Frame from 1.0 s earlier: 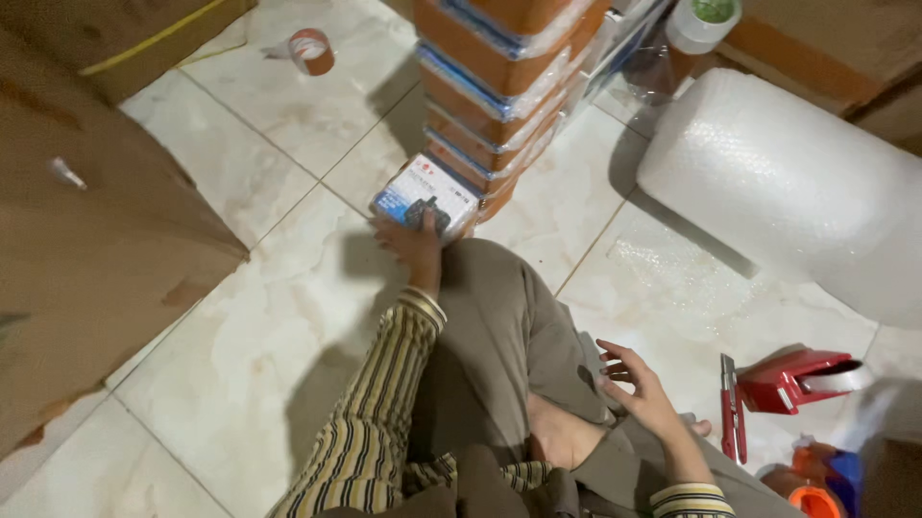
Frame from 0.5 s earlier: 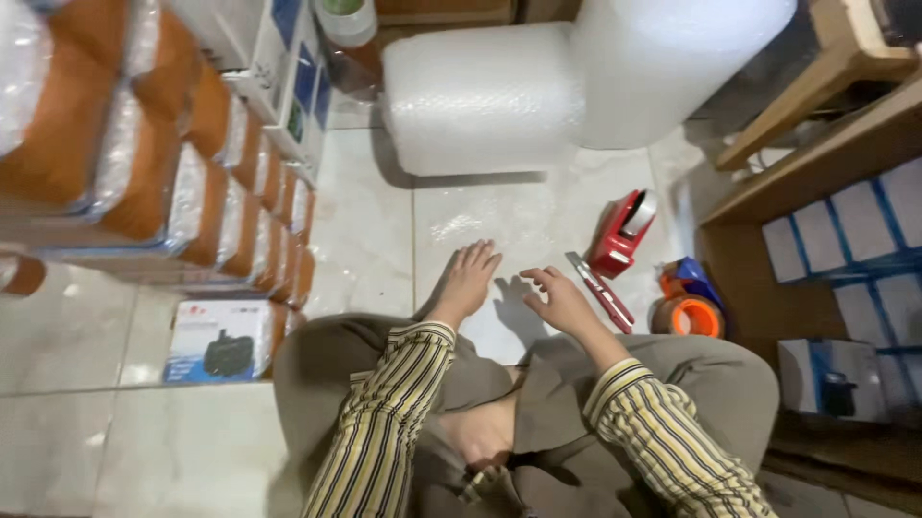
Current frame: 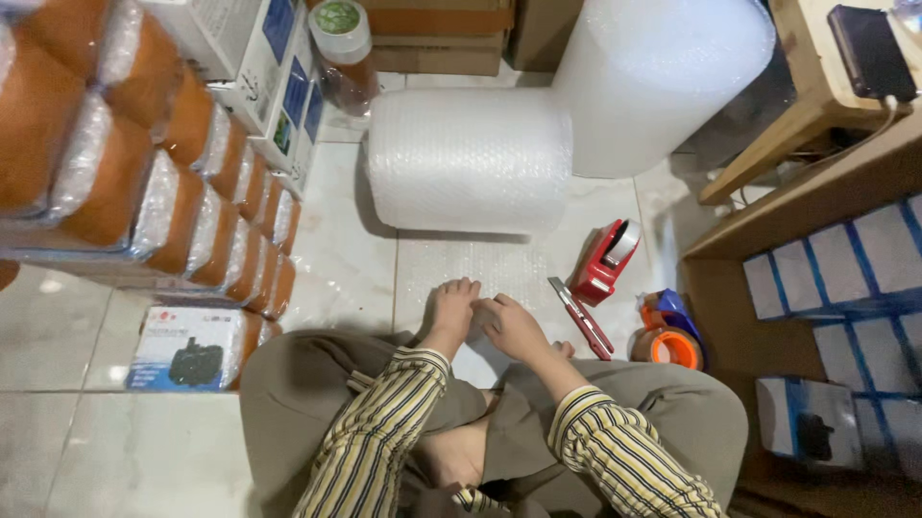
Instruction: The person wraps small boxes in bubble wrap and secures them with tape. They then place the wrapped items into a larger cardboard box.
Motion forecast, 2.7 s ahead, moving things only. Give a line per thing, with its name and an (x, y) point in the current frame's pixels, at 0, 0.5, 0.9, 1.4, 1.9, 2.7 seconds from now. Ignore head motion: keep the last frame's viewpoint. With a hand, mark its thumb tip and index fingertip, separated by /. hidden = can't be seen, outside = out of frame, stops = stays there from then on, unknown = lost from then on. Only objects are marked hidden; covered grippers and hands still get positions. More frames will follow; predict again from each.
smaller bubble wrap roll: (468, 160) (467, 112) (465, 96) stops
unwrapped blue and white pump box: (808, 420) (808, 420) (808, 420) (808, 420) (831, 418) (794, 344)
left hand: (467, 308)/(474, 287) (479, 329)/(473, 322) (477, 342)/(474, 323) (477, 358)/(473, 338) (477, 346)/(471, 345) (474, 341)/(494, 315)
right hand: (483, 326)/(475, 305) (470, 237)/(458, 193) (490, 359)/(485, 328) (672, 333)/(693, 308) (775, 394)/(853, 414) (743, 364)/(833, 339)

